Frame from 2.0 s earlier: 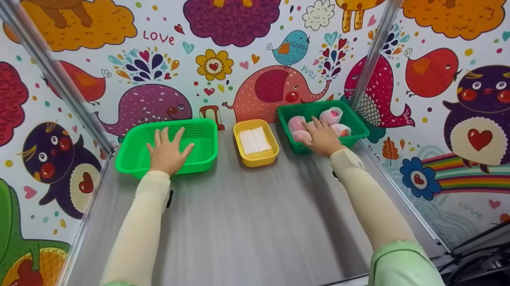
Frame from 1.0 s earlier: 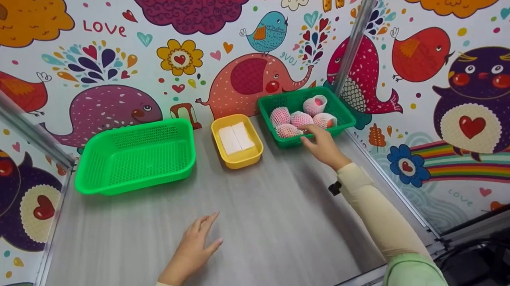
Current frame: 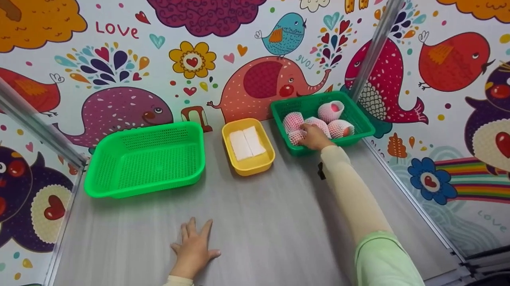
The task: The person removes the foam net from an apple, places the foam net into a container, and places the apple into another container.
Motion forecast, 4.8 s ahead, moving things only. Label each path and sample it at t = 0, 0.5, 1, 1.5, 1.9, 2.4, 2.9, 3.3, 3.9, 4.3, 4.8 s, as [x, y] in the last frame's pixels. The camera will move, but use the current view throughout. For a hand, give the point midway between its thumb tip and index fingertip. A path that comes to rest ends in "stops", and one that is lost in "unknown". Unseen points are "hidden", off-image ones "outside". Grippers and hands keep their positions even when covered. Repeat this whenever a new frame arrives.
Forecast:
red-yellow apple: [298, 137] [296, 137] [296, 136] [308, 127] [317, 137] [310, 170] [277, 188] [254, 206] [247, 213] [241, 215] [240, 215]
white foam net: [298, 137] [296, 137] [296, 136] [307, 126] [317, 136] [310, 169] [276, 189] [253, 206] [246, 214] stops
left hand: [215, 240] [217, 240] [216, 240] [216, 240] [216, 240] [216, 240] [219, 219] [238, 207] [242, 217] stops
right hand: [298, 138] [295, 140] [295, 138] [311, 122] [323, 131] [318, 167] [281, 184] [253, 202] [247, 209] [250, 209] [253, 211]

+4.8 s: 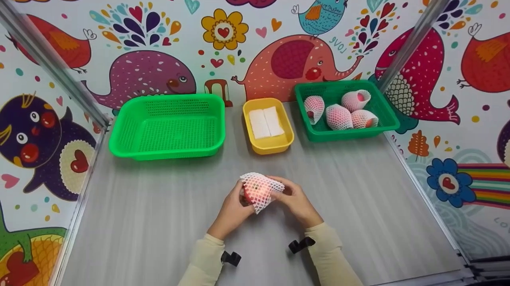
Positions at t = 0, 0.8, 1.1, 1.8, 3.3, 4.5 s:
red-yellow apple: [256, 191] [250, 194] [250, 196] [249, 196] [224, 170] [144, 143]
white foam net: [261, 190] [270, 192] [271, 183] [274, 122] [263, 134] [261, 136]
left hand: [255, 195] [254, 196] [251, 198] [251, 200] [224, 174] [142, 146]
right hand: [268, 189] [282, 186] [284, 183] [278, 137] [260, 151] [259, 150]

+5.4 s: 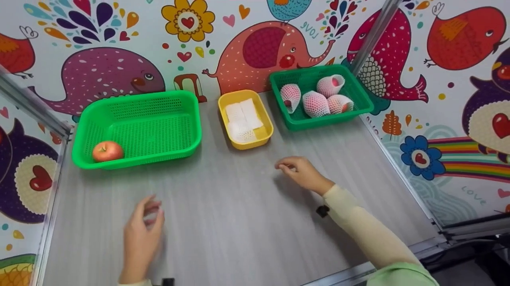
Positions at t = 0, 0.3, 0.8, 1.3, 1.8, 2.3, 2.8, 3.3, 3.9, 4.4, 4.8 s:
red-yellow apple: [340, 104] [340, 104] [340, 104] [336, 103] [339, 95] [350, 112] [319, 128] [282, 166] [264, 185] [260, 189] [255, 191]
white foam net: [339, 104] [339, 104] [339, 104] [336, 104] [339, 94] [350, 112] [319, 128] [283, 166] [262, 184] [260, 190] [262, 189]
left hand: [159, 204] [185, 197] [196, 198] [185, 203] [189, 203] [203, 203] [237, 176] [263, 173] [250, 190] [253, 194] [250, 195]
right hand: [275, 170] [287, 163] [337, 102] [334, 104] [339, 95] [351, 109] [320, 128] [281, 167] [261, 187] [260, 189] [266, 184]

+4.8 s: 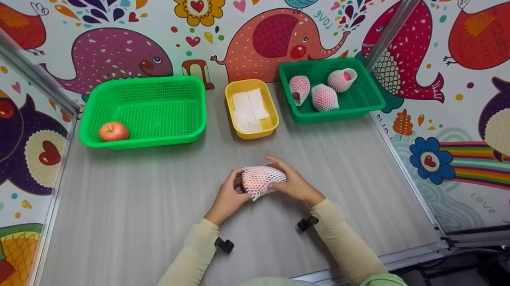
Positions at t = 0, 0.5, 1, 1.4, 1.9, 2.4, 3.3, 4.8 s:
red-yellow apple: [254, 181] [245, 182] [247, 183] [247, 183] [247, 181] [198, 142] [143, 125] [139, 128]
white foam net: [261, 180] [270, 163] [268, 109] [257, 116] [255, 120] [252, 117] [252, 117] [259, 116]
left hand: [250, 185] [245, 184] [248, 186] [247, 186] [248, 186] [200, 143] [142, 128] [198, 161]
right hand: [266, 175] [281, 161] [273, 124] [251, 131] [249, 137] [245, 132] [245, 133] [325, 98]

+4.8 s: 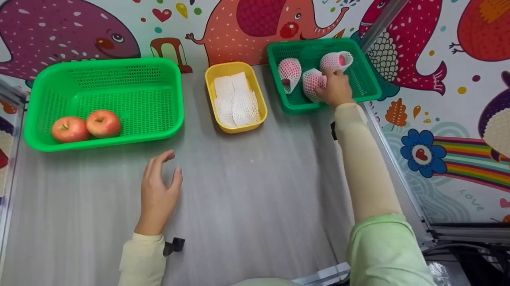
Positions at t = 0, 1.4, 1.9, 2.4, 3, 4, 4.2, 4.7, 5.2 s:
pinkish-red apple: [316, 84] [328, 80] [297, 142] [237, 188] [230, 195] [219, 193] [219, 195] [220, 195] [217, 189]
white foam net: [316, 84] [328, 79] [294, 141] [236, 187] [235, 194] [238, 193] [237, 195] [236, 196] [268, 142]
left hand: [177, 166] [178, 186] [195, 191] [217, 194] [226, 197] [221, 195] [221, 199] [221, 194] [220, 190]
right hand: [318, 85] [336, 77] [301, 137] [237, 187] [237, 194] [253, 196] [251, 200] [250, 199] [282, 150]

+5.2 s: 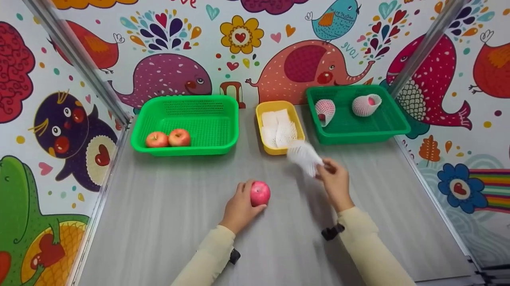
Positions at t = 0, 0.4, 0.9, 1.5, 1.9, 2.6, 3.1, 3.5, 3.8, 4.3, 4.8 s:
pinkish-red apple: [259, 193] [260, 193] [260, 192] [206, 124] [206, 133] [206, 137] stops
white foam net: [304, 157] [283, 126] [276, 131] stops
left hand: [261, 197] [262, 198] [261, 197] [209, 128] [209, 134] [211, 134] [226, 169] [229, 180] [228, 185] [219, 190] [217, 191]
right hand: [316, 166] [282, 144] [267, 152] [265, 153] [265, 152] [268, 146] [303, 160] [331, 121] [326, 104] [318, 109] [322, 107]

